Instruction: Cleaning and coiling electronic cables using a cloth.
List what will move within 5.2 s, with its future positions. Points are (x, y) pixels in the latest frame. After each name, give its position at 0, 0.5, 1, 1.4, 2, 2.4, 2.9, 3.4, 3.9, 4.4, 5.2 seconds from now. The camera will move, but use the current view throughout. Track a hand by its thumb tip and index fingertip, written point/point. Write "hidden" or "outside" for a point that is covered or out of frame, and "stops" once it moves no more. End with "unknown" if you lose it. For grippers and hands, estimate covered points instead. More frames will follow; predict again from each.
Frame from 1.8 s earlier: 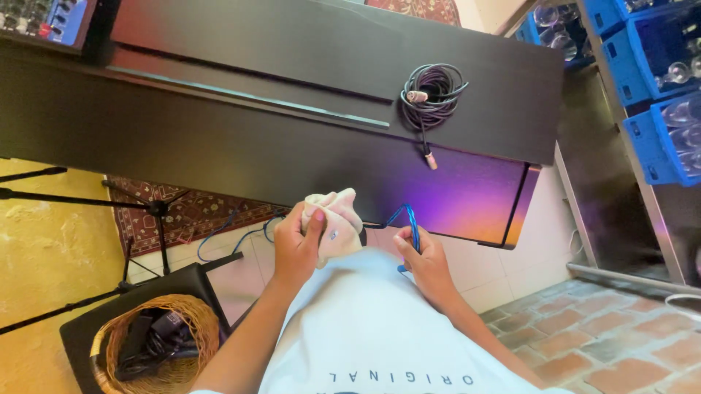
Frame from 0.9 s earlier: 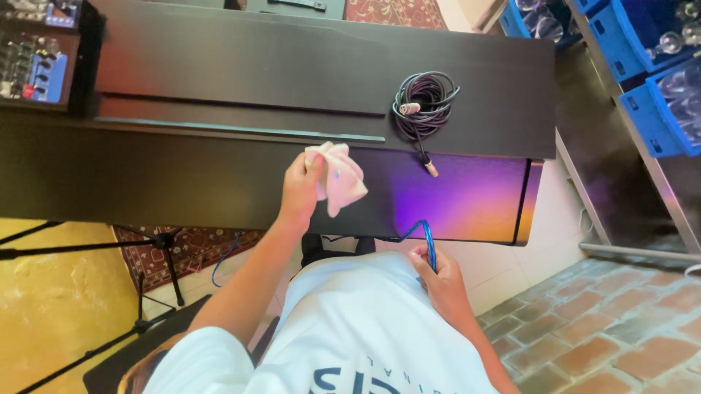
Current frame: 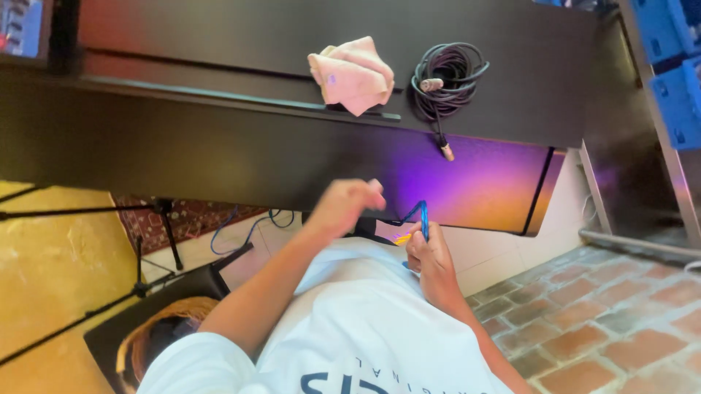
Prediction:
blue cable: (423, 220) (255, 298) outside outside outside outside outside outside outside outside outside
left hand: (374, 193)/(378, 205) (265, 312)/(288, 309) outside outside outside outside outside outside outside outside outside
right hand: (417, 233)/(411, 235) (298, 336)/(290, 331) outside outside outside outside outside outside outside outside outside

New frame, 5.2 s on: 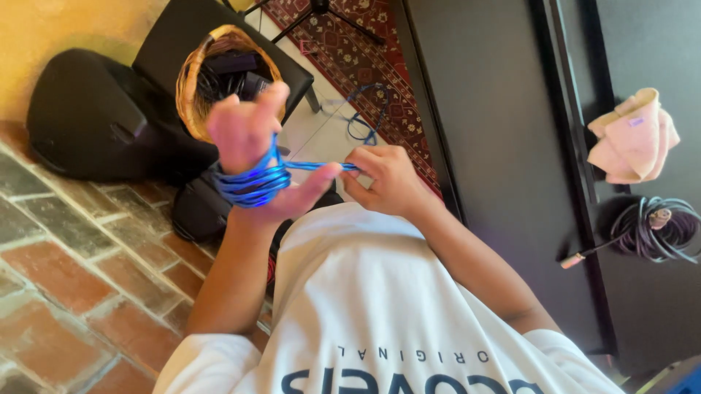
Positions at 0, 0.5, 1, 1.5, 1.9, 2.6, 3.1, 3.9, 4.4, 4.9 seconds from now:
blue cable: (253, 181) (357, 216) (282, 174) (284, 148) (339, 182) (360, 186) (353, 170) (275, 101) (315, 132) (364, 173)
left hand: (337, 164)/(274, 89) (379, 261)/(376, 263) (354, 184)/(336, 170) (335, 158)/(322, 130) (373, 209)/(363, 207) (380, 222)/(374, 217) (370, 192)/(353, 198) (297, 111)/(285, 96) (354, 175)/(324, 150) (345, 194)/(355, 194)
right hand: (345, 177)/(352, 171) (338, 145)/(361, 147) (329, 189)/(327, 177) (354, 168)/(342, 159) (369, 160)/(355, 145) (352, 167)/(344, 168) (360, 178)/(355, 162) (336, 170)/(345, 167) (358, 154)/(370, 154) (353, 145)/(358, 145)

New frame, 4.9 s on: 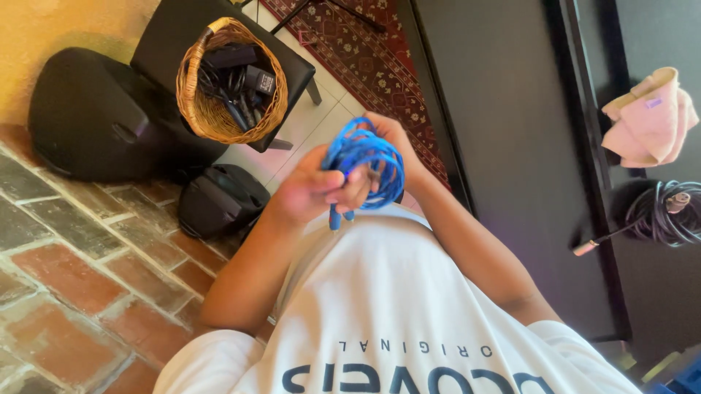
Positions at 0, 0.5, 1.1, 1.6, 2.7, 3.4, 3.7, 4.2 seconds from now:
blue cable: (363, 166) (297, 92) (257, 90) (335, 117) (211, 76) (373, 150) (350, 104) (295, 78)
left hand: (341, 189)/(352, 188) (332, 108)/(328, 93) (282, 93)/(274, 85) (376, 168)/(352, 152) (269, 78)/(215, 40) (381, 172)/(386, 156) (325, 158)/(360, 113) (341, 104)/(334, 84)
right hand: (351, 137)/(357, 137) (353, 165)/(353, 156) (347, 162)/(351, 162) (376, 164)/(362, 150) (356, 139)/(371, 162) (376, 111)/(383, 113) (359, 118)/(355, 119) (351, 148)/(373, 147)

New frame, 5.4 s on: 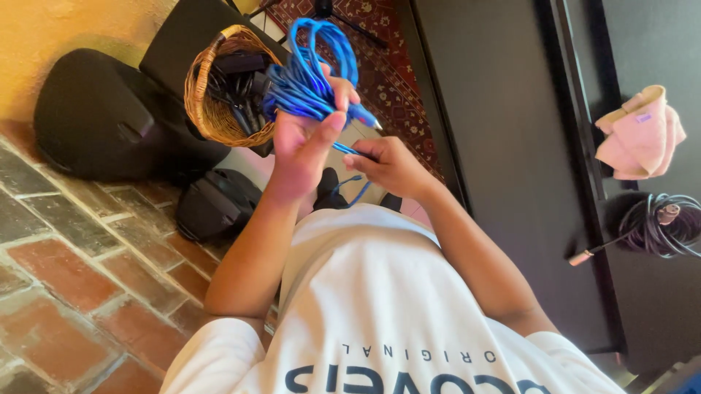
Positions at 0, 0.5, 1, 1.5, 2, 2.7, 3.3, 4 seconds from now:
blue cable: (311, 79) (339, 123) (367, 158) (272, 79) (304, 88) (379, 161) (345, 136) (361, 166)
left hand: (340, 121)/(332, 75) (381, 158)/(355, 133) (342, 204)/(376, 166) (299, 105)/(284, 61) (361, 149)/(336, 106) (385, 207)/(386, 176) (334, 150)/(350, 129) (356, 179)/(370, 157)
right hand: (346, 160)/(354, 171) (381, 152)/(391, 133) (378, 127)/(367, 118) (349, 153)/(344, 164) (375, 167)/(384, 167) (399, 119)/(395, 117) (387, 121)/(365, 104) (377, 178)/(359, 161)

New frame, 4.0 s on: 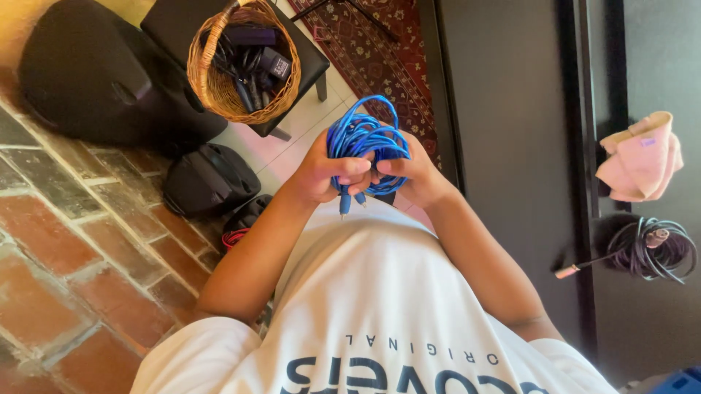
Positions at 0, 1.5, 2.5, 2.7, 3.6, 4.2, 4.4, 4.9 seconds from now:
blue cable: (367, 150) (315, 174) (295, 121) (294, 118) (273, 93) (261, 94) (263, 93) (260, 74)
left hand: (362, 162)/(377, 142) (314, 179)/(289, 156) (305, 139)/(285, 127) (306, 126)/(285, 119) (278, 100)/(260, 91) (289, 92)/(264, 87) (290, 97)/(270, 87) (297, 140)/(291, 125)
right hand: (382, 165)/(365, 146) (325, 173)/(323, 173) (311, 128)/(306, 122) (311, 127)/(303, 115) (293, 99)/(296, 89) (299, 101)/(290, 90) (299, 101)/(287, 88) (313, 126)/(308, 113)

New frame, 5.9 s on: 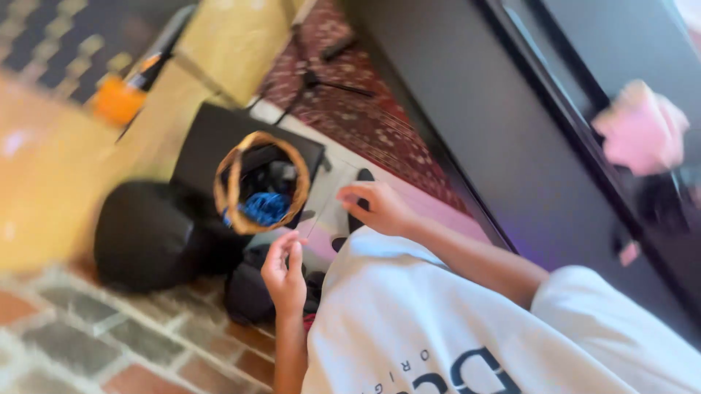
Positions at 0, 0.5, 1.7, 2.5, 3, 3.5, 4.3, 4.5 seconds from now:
coiled black microphone cable: hidden (684, 172) (684, 172) (623, 149) (561, 174) (479, 173) (338, 242) (315, 249)
left hand: (297, 245)/(295, 235) (353, 227)/(353, 218) (440, 214)/(440, 207) (432, 219)/(434, 212) (493, 218)/(500, 208) (456, 239)/(447, 215) (355, 250)/(321, 235) (332, 245)/(317, 237)
right hand: (348, 207)/(340, 197) (441, 203)/(438, 196) (624, 175)/(682, 159) (571, 170)/(609, 149) (522, 199)/(546, 176) (471, 182)/(467, 167) (391, 206)/(366, 233) (368, 235)/(338, 235)

